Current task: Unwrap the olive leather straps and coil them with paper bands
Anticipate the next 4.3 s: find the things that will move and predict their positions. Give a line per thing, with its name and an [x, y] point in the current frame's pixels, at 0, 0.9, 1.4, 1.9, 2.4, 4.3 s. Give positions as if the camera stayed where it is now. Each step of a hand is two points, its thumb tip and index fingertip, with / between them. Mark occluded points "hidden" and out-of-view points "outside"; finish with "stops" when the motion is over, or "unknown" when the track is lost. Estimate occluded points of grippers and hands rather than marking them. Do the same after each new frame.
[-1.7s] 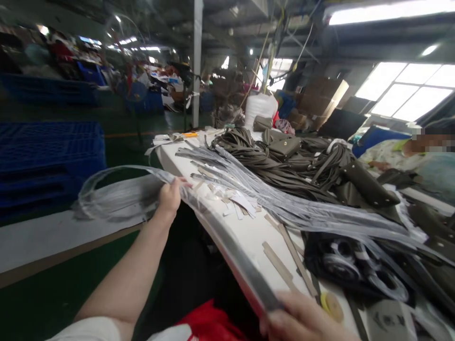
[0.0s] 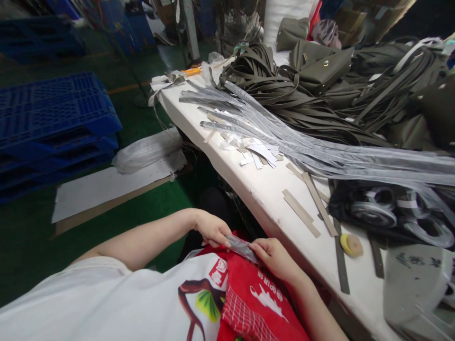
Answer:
olive strap in clear plastic sleeve: [242, 248] [249, 215] [224, 247] [245, 250] [269, 224] [268, 166]
left hand: [232, 248]/[225, 256] [239, 201]/[245, 220] [197, 238]/[179, 251] [218, 230]/[212, 255] [267, 176]/[275, 169] [255, 135]/[282, 173]
right hand: [250, 244]/[255, 261] [250, 239]/[245, 239] [257, 267]/[249, 266] [272, 275]/[265, 279] [263, 273]/[249, 278] [259, 210]/[253, 201]

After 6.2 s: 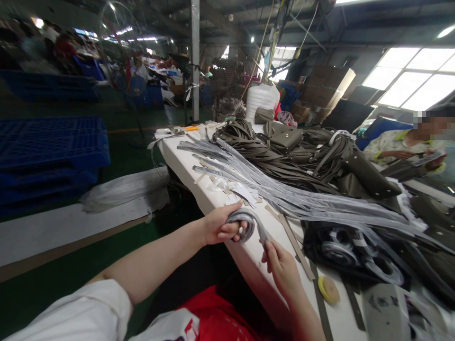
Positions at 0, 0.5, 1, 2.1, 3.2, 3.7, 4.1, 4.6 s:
olive strap in clear plastic sleeve: [247, 223] [257, 231] [259, 248] [241, 312] [242, 310] [242, 308] [241, 310] [241, 311]
white and tan paper strip: [276, 246] [276, 246] [276, 246] [276, 246] [272, 237] [272, 237] [273, 237] [276, 235]
left hand: [239, 200]/[244, 227] [265, 242]/[253, 243] [255, 220]/[267, 248] [256, 295]/[252, 305] stops
right hand: [268, 244]/[259, 249] [268, 260]/[265, 265] [271, 252]/[254, 252] [282, 251]/[282, 249] [281, 252]/[279, 252] [282, 252]/[280, 252] [285, 251]/[283, 256] [284, 246]/[284, 250]

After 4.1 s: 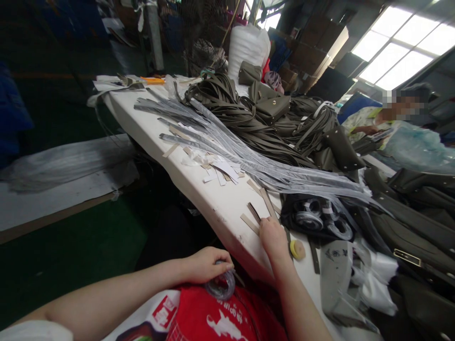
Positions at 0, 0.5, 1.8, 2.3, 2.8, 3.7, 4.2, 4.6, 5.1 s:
right hand: [264, 223]/[262, 227] [264, 219]/[263, 222] [257, 241]/[254, 239] [257, 240]/[255, 239] [255, 241]/[254, 240] [256, 242]/[254, 241] stops

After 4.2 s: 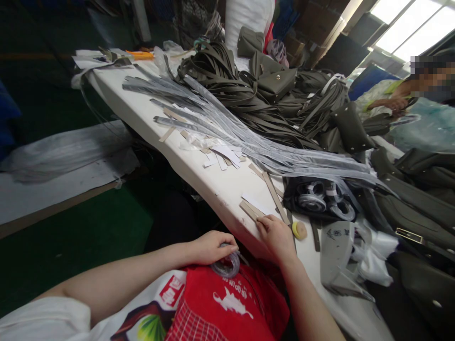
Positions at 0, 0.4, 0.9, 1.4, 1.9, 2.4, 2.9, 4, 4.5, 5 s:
white and tan paper band: hidden hidden hidden [253, 209] [250, 210] [272, 211] [239, 269] [238, 261] [236, 248] [234, 253]
left hand: [238, 250]/[237, 254] [237, 249]/[237, 254] [237, 249]/[236, 253] [237, 249]/[236, 253] [236, 249]/[236, 255] [237, 246]/[235, 252] [236, 243]/[236, 250] [240, 259]/[238, 261] [234, 251]/[232, 252] [235, 253]/[229, 246]
right hand: [259, 223]/[257, 223] [257, 223]/[256, 224] [257, 223]/[257, 226] [258, 223]/[258, 224] [262, 217]/[261, 218] [279, 228]/[275, 226] [251, 273]/[256, 286] [245, 252]/[243, 261] [234, 245]/[233, 254] [235, 251]/[234, 257]

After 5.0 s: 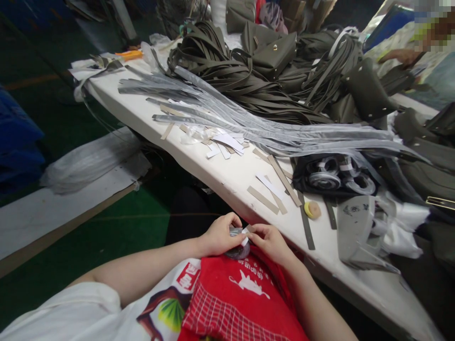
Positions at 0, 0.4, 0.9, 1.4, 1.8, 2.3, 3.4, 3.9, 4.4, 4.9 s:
olive strap in clear plastic sleeve: [238, 244] [235, 246] [238, 254] [230, 247] [242, 240] [264, 223] [267, 218] [261, 215] [278, 208] [327, 171]
white and tan paper band: [245, 236] [242, 240] [244, 253] [241, 242] [250, 233] [266, 220] [273, 223] [265, 213] [279, 218] [335, 162]
left hand: [246, 236]/[240, 230] [247, 239]/[244, 236] [247, 250]/[246, 244] [241, 241]/[247, 242] [256, 225]/[251, 228] [275, 216]/[267, 214] [273, 216]/[270, 213] [268, 219]/[265, 214] [266, 218]/[272, 214] [258, 202]/[258, 201]
right hand: [246, 234]/[246, 240] [248, 235]/[245, 239] [249, 243]/[253, 246] [251, 248]/[242, 245] [270, 246]/[262, 234] [397, 253]/[379, 255] [286, 235]/[278, 238] [268, 227]/[263, 230] [277, 222]/[271, 207] [330, 164]/[335, 168]

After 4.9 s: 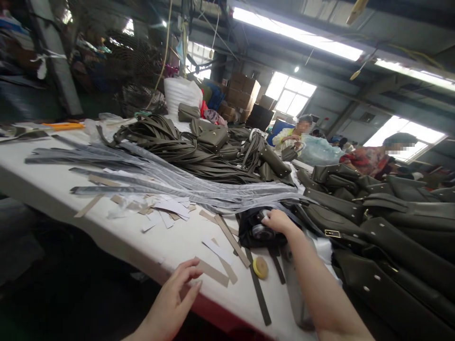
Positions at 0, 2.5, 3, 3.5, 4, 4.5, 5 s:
olive strap in clear plastic sleeve: hidden [213, 144] hidden outside outside outside outside
left hand: [198, 283]/[201, 279] [201, 103]/[199, 112] unknown

